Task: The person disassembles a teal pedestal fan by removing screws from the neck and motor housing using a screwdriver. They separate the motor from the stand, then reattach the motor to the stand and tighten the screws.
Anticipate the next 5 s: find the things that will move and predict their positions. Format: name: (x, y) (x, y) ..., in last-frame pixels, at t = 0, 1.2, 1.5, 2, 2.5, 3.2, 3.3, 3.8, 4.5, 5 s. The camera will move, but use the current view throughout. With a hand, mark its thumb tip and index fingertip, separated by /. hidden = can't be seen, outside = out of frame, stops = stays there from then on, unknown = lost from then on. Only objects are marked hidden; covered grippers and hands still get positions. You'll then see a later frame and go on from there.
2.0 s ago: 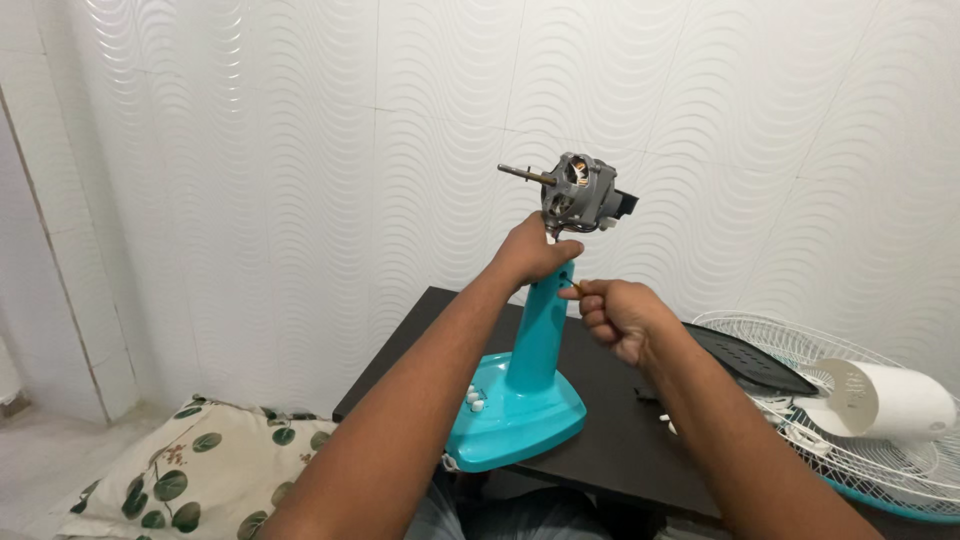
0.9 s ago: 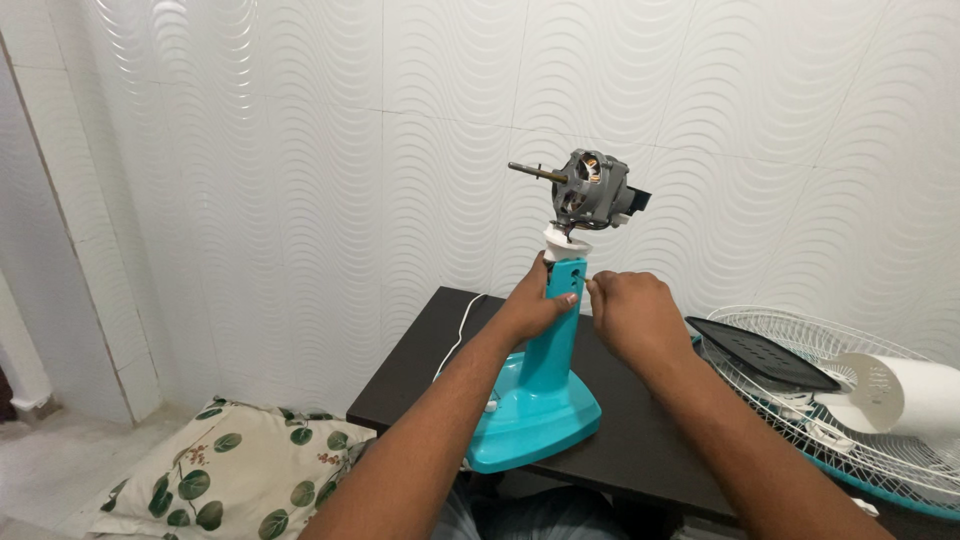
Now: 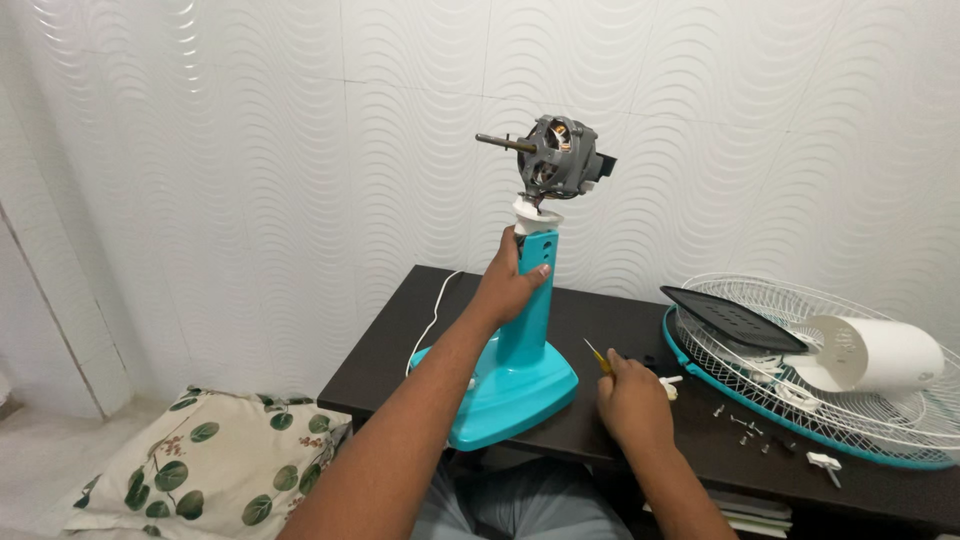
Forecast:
yellow screwdriver: (600, 359) (617, 384) stops
small white plastic gear: (670, 390) (670, 390) (672, 392) (669, 390) (666, 387) (634, 381) (630, 382) (623, 385) stops
left hand: (545, 269)/(527, 231) (523, 288)/(518, 279) (524, 289)/(521, 282) (524, 286)/(522, 280) (526, 286)/(521, 277) (589, 370)/(590, 346) (606, 387)/(603, 351) (618, 402)/(615, 351) stops
right hand: (608, 375)/(612, 349) (661, 388)/(681, 364) (659, 390)/(681, 371) (660, 400)/(691, 373) (660, 395)/(692, 368) (629, 384)/(668, 341) (627, 387)/(665, 340) (619, 390)/(656, 337) (618, 391)/(648, 341) (618, 392)/(644, 341)

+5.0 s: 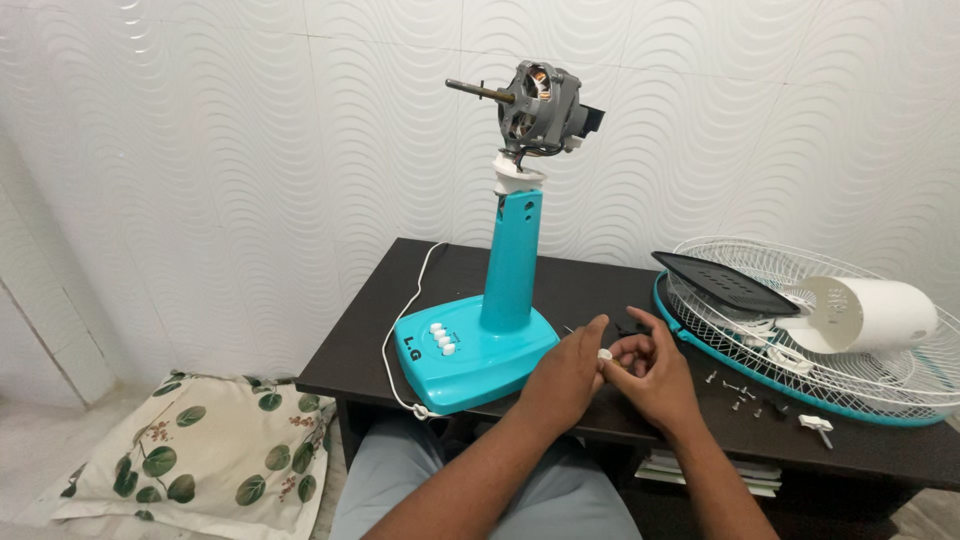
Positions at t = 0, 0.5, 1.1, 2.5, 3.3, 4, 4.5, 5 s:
left hand: (605, 373)/(600, 319) (605, 370)/(598, 312) (594, 360)/(589, 311) (595, 350)/(583, 316) (595, 352)/(585, 320) (595, 356)/(587, 327) (599, 360)/(594, 332) (600, 364)/(595, 334)
right hand: (603, 363)/(630, 312) (602, 360)/(631, 311) (605, 356)/(642, 306) (645, 363)/(646, 351) (645, 341)/(658, 319) (648, 347)/(651, 328) (646, 342)/(659, 333) (635, 346)/(645, 335)

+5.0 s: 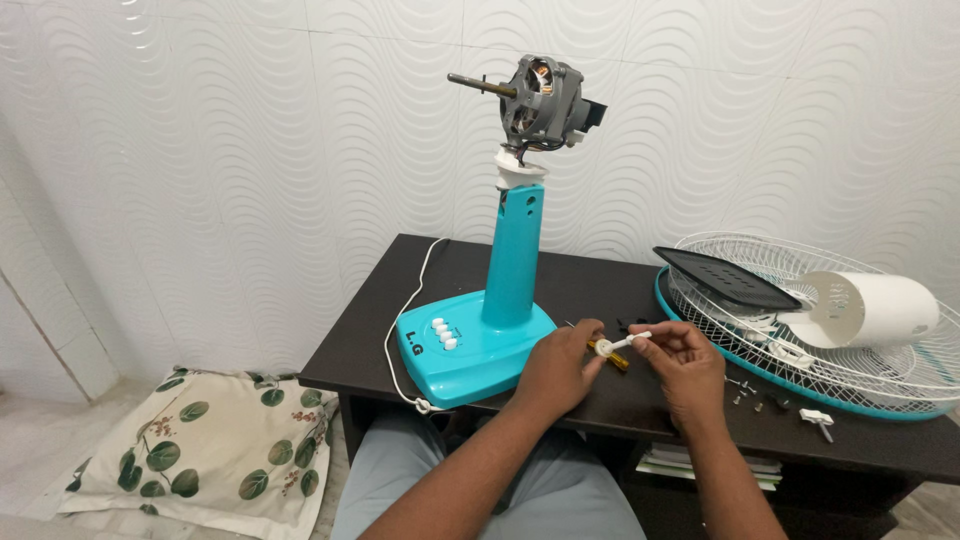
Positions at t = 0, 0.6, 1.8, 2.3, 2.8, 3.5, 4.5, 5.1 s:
small white plastic gear: (603, 348) (601, 345) (607, 341) (616, 336) (623, 335) (635, 347) stops
bolt with white wing knob: (818, 418) (818, 418) (818, 418) (818, 418) (818, 418) (818, 418) (817, 423) (829, 401)
left hand: (602, 359)/(598, 328) (602, 357)/(597, 328) (604, 356)/(604, 321) (581, 322)/(580, 295) (506, 280)/(474, 263) (522, 307)/(492, 276) (524, 306)/(494, 273) (522, 302)/(486, 264)
right hand: (638, 340)/(648, 330) (636, 341)/(639, 329) (612, 354)/(620, 340) (621, 347)/(627, 340) (624, 340)/(631, 333) (635, 351)/(642, 341) (820, 424)/(835, 412) (829, 414)/(846, 395)

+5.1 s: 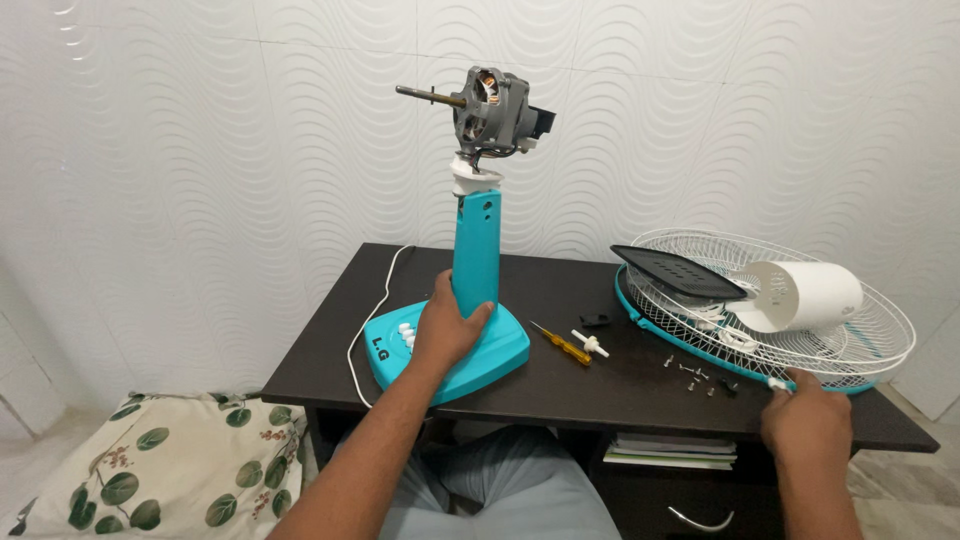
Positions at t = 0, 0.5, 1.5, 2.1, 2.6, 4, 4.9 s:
bolt with white wing knob: (778, 384) (628, 282) (486, 237) (491, 236) (495, 237) (503, 234) (631, 360)
left hand: (488, 307)/(451, 272) (500, 222)/(449, 180) (489, 209)/(492, 213) (482, 210)/(483, 213) (480, 211)/(481, 211) (481, 210)/(486, 205) (451, 202)/(477, 217)
right hand: (780, 396)/(794, 377) (623, 288)/(631, 276) (500, 239)/(497, 224) (490, 244)/(503, 222) (523, 229)/(522, 237) (494, 241)/(501, 234) (629, 349)/(656, 340)

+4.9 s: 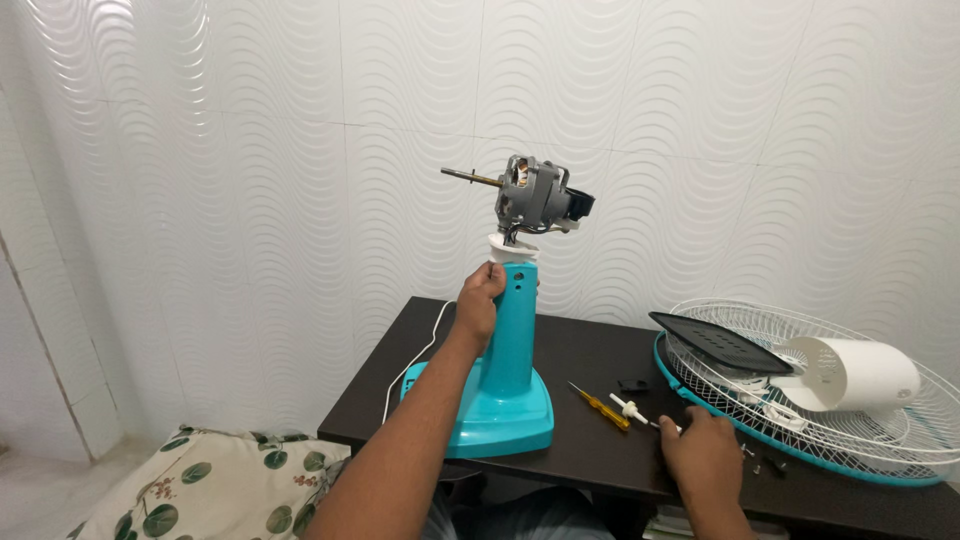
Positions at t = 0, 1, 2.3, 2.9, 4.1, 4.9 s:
yellow screwdriver: (603, 409) (568, 314) hidden hidden hidden hidden
right hand: (666, 417)/(694, 411) (559, 314)/(571, 312) (519, 302)/(528, 287) (517, 308)/(527, 299) (525, 321)/(535, 291) (522, 329)/(536, 296)

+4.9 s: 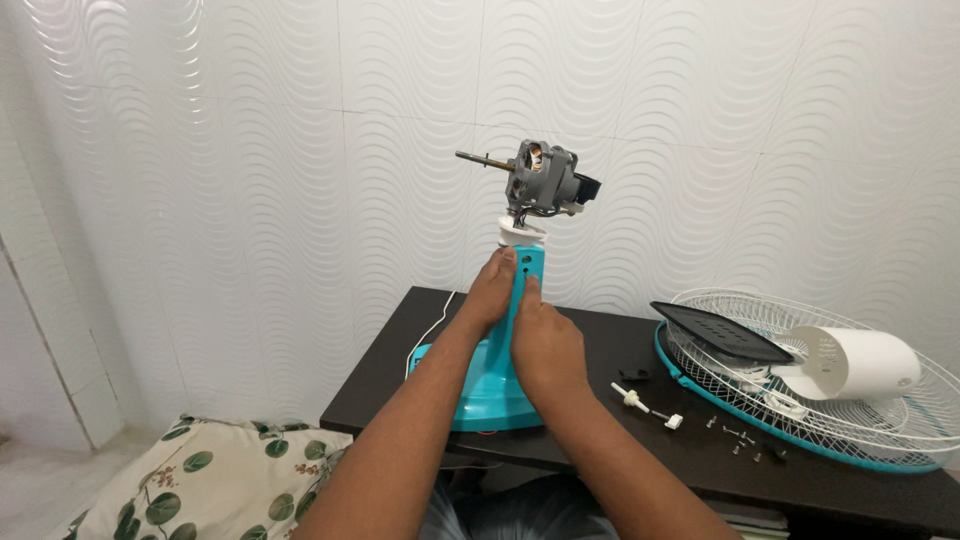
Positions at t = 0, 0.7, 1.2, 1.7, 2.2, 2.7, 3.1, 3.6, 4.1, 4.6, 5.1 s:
teal fan stand with motor: (501, 336) (514, 334) (519, 332) (520, 332) (518, 325) (522, 330) (521, 329) (519, 340) (520, 338) (518, 341) (522, 333)
yellow screwdriver: hidden hidden (597, 317) (590, 372) stops
small white plastic gear: (630, 397) hidden hidden hidden hidden hidden hidden (645, 381) (580, 318) (547, 289) (613, 363)
white plastic pin: (630, 397) (630, 397) (630, 397) (630, 397) (639, 381) (636, 387) (638, 380) (647, 373) (581, 313) (544, 286) (617, 362)
right hand: (525, 315)/(538, 282) (535, 280)/(542, 281) (595, 320)/(599, 311) (575, 382)/(593, 372) (631, 394)/(643, 380) (638, 391)/(646, 383) (636, 388)/(641, 377) (624, 384)/(644, 370) (573, 328)/(588, 311) (542, 294)/(556, 279) (603, 360)/(620, 358)

